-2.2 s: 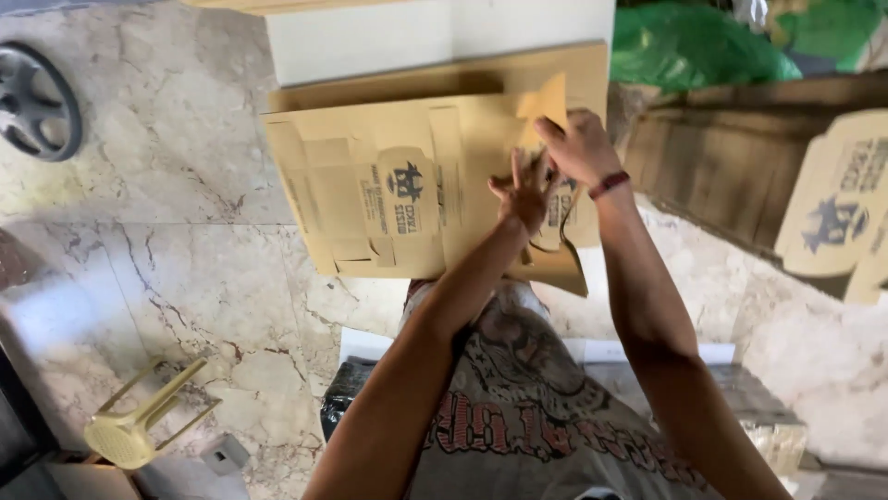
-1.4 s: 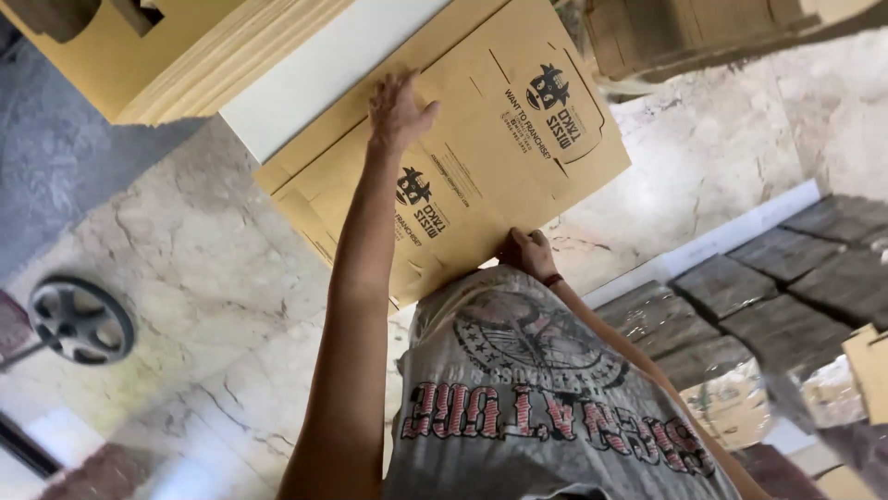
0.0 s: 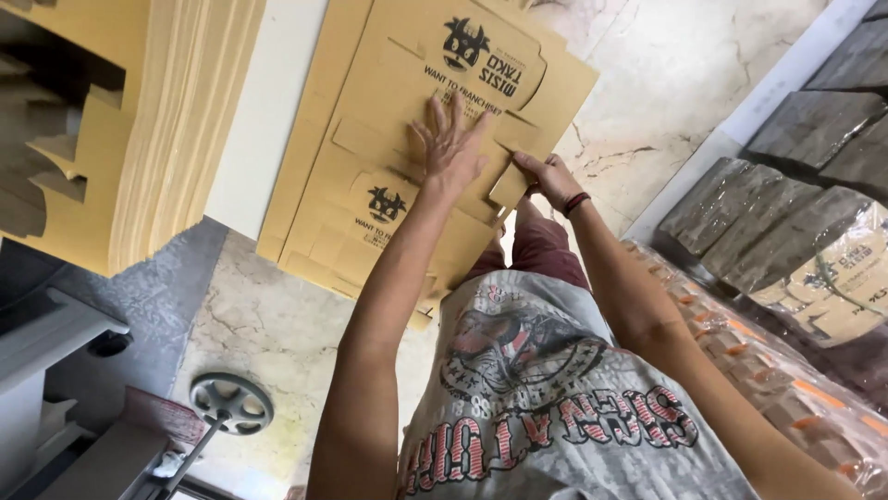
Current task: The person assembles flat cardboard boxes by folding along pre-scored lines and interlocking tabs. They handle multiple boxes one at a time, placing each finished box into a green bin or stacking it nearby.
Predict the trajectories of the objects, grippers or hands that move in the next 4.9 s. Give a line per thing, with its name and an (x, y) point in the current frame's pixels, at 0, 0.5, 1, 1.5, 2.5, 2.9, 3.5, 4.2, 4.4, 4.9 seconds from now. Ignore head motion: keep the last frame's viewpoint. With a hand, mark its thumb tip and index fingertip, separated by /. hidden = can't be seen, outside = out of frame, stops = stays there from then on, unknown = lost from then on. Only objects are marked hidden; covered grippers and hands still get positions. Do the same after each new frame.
die-cut cardboard sheet frame: (423, 156) (433, 134) (430, 141) (426, 136) (400, 208) (406, 204) (412, 194) (416, 190) (415, 187) (410, 198)
printed cardboard box blank: (382, 229) (394, 207) (395, 219) (389, 225) (367, 270) (371, 264) (378, 256) (382, 259) (384, 256) (382, 266)
printed cardboard box blank: (458, 90) (461, 66) (455, 86) (463, 80) hidden hidden hidden hidden hidden hidden
left hand: (486, 157)/(486, 104) (515, 125)/(489, 54) (483, 123)/(493, 55) (470, 115)/(479, 62) (406, 292)/(386, 241) (417, 288)/(403, 238) (405, 295)/(394, 243) (454, 258)/(414, 204) (449, 255)/(414, 203) (445, 262)/(412, 205)
right hand: (513, 155)/(512, 162) (518, 137)/(524, 140) (517, 136)/(511, 131) (538, 145)/(543, 173) (408, 336)/(423, 340) (412, 331)/(422, 340) (431, 343)/(437, 357) (447, 275)/(462, 289) (449, 271)/(467, 291) (446, 276)/(448, 276)

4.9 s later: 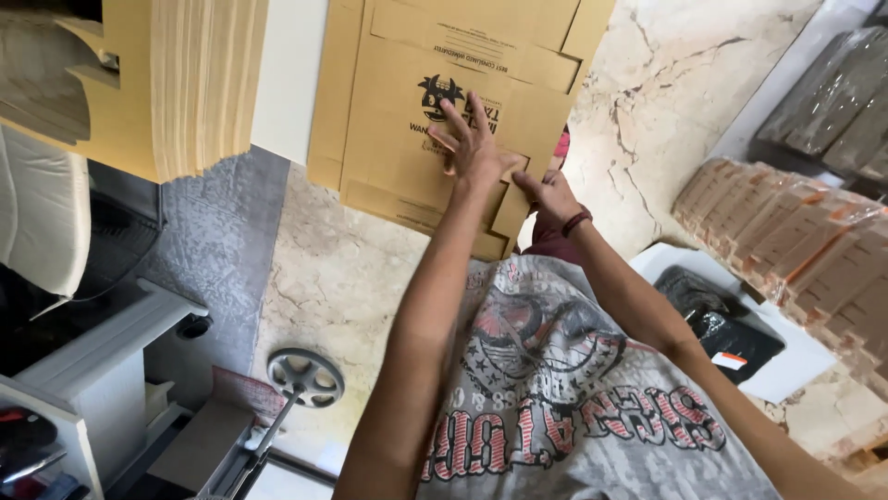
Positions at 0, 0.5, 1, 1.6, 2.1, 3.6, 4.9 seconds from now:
die-cut cardboard sheet frame: (465, 76) (473, 62) (466, 70) (475, 39) (481, 20) outside (438, 43)
printed cardboard box blank: (441, 146) (447, 141) (439, 144) (444, 141) (448, 146) (644, 54) outside
printed cardboard box blank: hidden hidden hidden outside outside outside (406, 42)
left hand: (511, 156)/(468, 87) (479, 177)/(494, 119) (484, 148)/(486, 85) (474, 144)/(499, 99) outside (420, 157)/(425, 144) outside
right hand: (515, 166)/(517, 171) (511, 155)/(517, 174) (511, 162)/(512, 164) (545, 121)/(543, 122) (517, 151)/(519, 154) outside outside

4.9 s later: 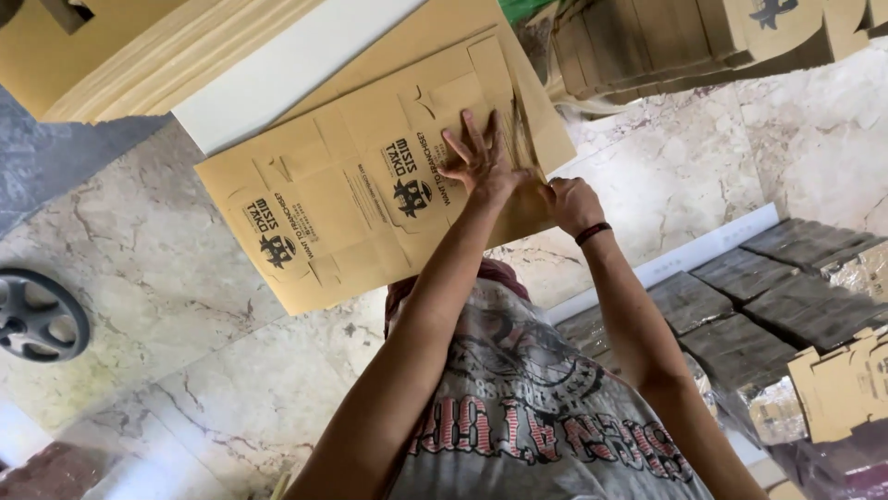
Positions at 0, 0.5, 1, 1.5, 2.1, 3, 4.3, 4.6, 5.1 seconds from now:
die-cut cardboard sheet frame: (375, 174) (387, 172) (415, 177) (416, 183) (420, 179) (417, 163) (399, 172) (400, 176) (396, 150)
printed cardboard box blank: (451, 146) (458, 150) (476, 147) (478, 156) (482, 150) (482, 129) (481, 128) (482, 126) (462, 106)
left hand: (523, 178)/(495, 112) (489, 180)/(493, 131) (474, 213)/(517, 169) (496, 196)/(510, 136) (453, 191)/(503, 148) (455, 175)/(492, 165) (530, 213)/(537, 171) (525, 225)/(526, 183) (521, 218)/(500, 177)
right hand: (536, 189)/(553, 201) (561, 195)/(557, 211) (506, 217)/(502, 216) (506, 214)/(499, 226) (496, 218)/(501, 233) (481, 211)/(485, 210) (594, 158)/(586, 159) (548, 141)/(547, 148) (542, 127)/(537, 129)

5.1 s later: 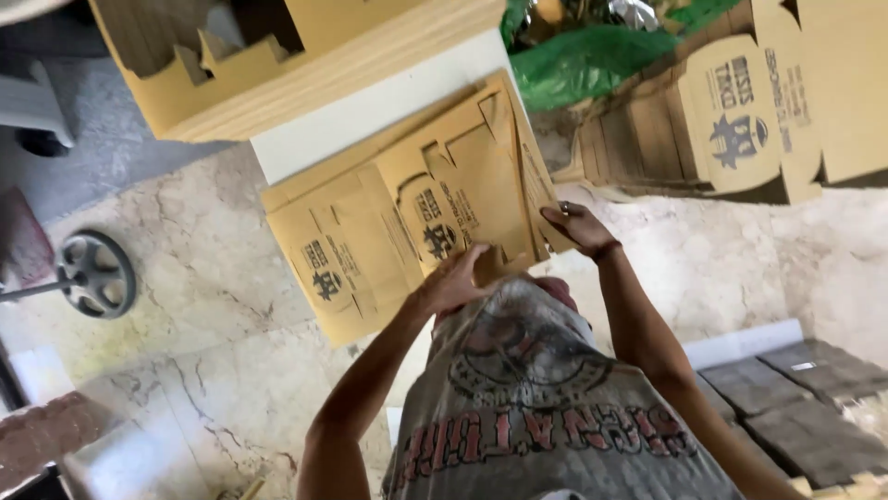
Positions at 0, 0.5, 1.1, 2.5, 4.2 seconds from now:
die-cut cardboard sheet frame: (409, 215) (394, 243) (415, 243) (415, 243) (396, 241)
printed cardboard box blank: (479, 187) (524, 198) (824, 98) (785, 117) (785, 117)
left hand: (503, 293)/(494, 254) (501, 294)/(499, 251) (596, 141)/(569, 83) (442, 271)/(399, 264) (409, 283)/(375, 238)
right hand: (544, 218)/(541, 218) (594, 213)/(601, 215) outside (711, 254)/(718, 251) (423, 303)/(424, 314)

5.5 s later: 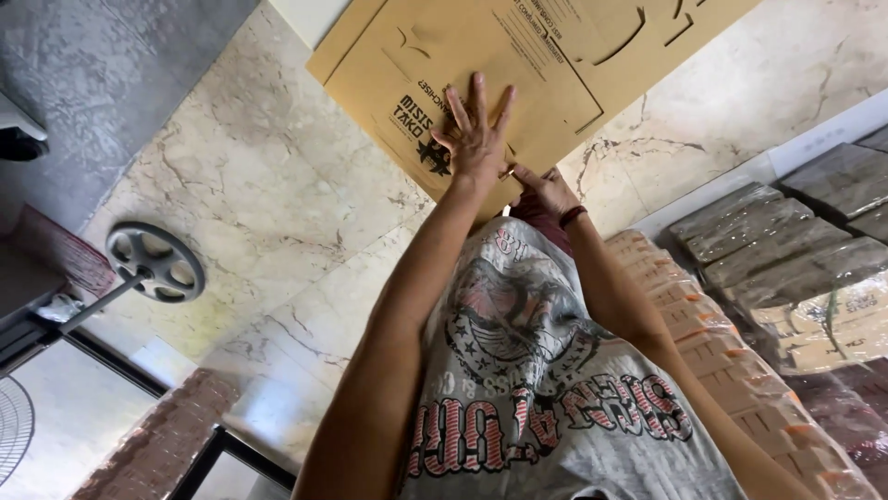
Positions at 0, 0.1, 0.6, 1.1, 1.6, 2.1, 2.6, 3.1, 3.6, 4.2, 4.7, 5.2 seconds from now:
die-cut cardboard sheet frame: (534, 62) (543, 54) (536, 68) (539, 58) (550, 21) outside outside outside (585, 20) outside outside outside
printed cardboard box blank: (472, 83) (473, 89) (474, 91) (473, 89) (469, 108) (460, 86) (463, 81) (478, 97) stops
left hand: (459, 143)/(512, 85) (457, 142)/(512, 85) (457, 125)/(523, 118) (487, 117)/(529, 113) (421, 113)/(378, 77) (439, 171)/(433, 185) (438, 181)/(434, 197) (326, 146)/(320, 134) (411, 186)/(406, 181) (385, 181)/(361, 169) outside (362, 177)/(329, 152)
right hand: (511, 170)/(533, 196) (510, 171)/(519, 195) (505, 164)/(520, 164) (505, 172)/(511, 173) (590, 149)/(591, 151) outside outside outside outside outside unknown

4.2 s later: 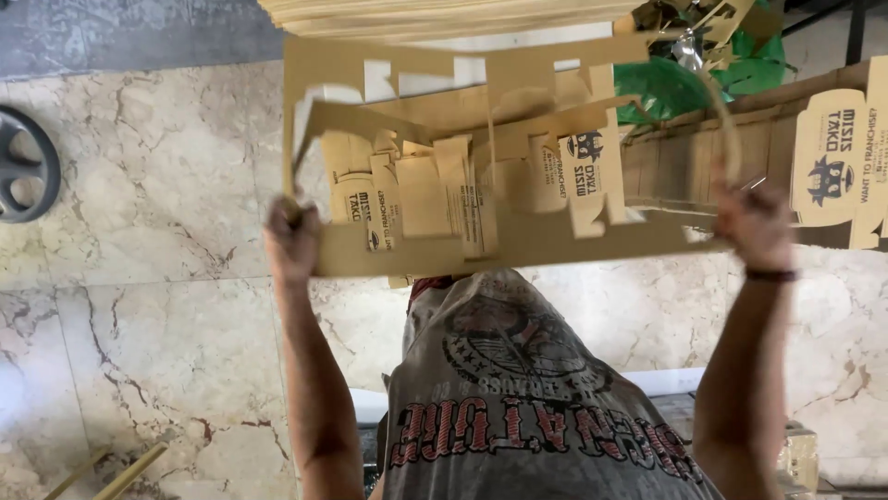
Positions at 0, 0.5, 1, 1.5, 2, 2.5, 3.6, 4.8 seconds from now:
die-cut cardboard sheet frame: (499, 153) (583, 145) (533, 126) (540, 188) (577, 140) outside outside outside
printed cardboard box blank: (413, 208) (413, 208) (413, 208) (413, 208) (413, 208) (413, 208) (413, 208) (397, 235)
left hand: (315, 214)/(304, 195) (370, 101)/(351, 70) (307, 193)/(296, 166) (320, 206)/(319, 196) (265, 75)/(265, 59) outside outside (337, 272)/(343, 257)

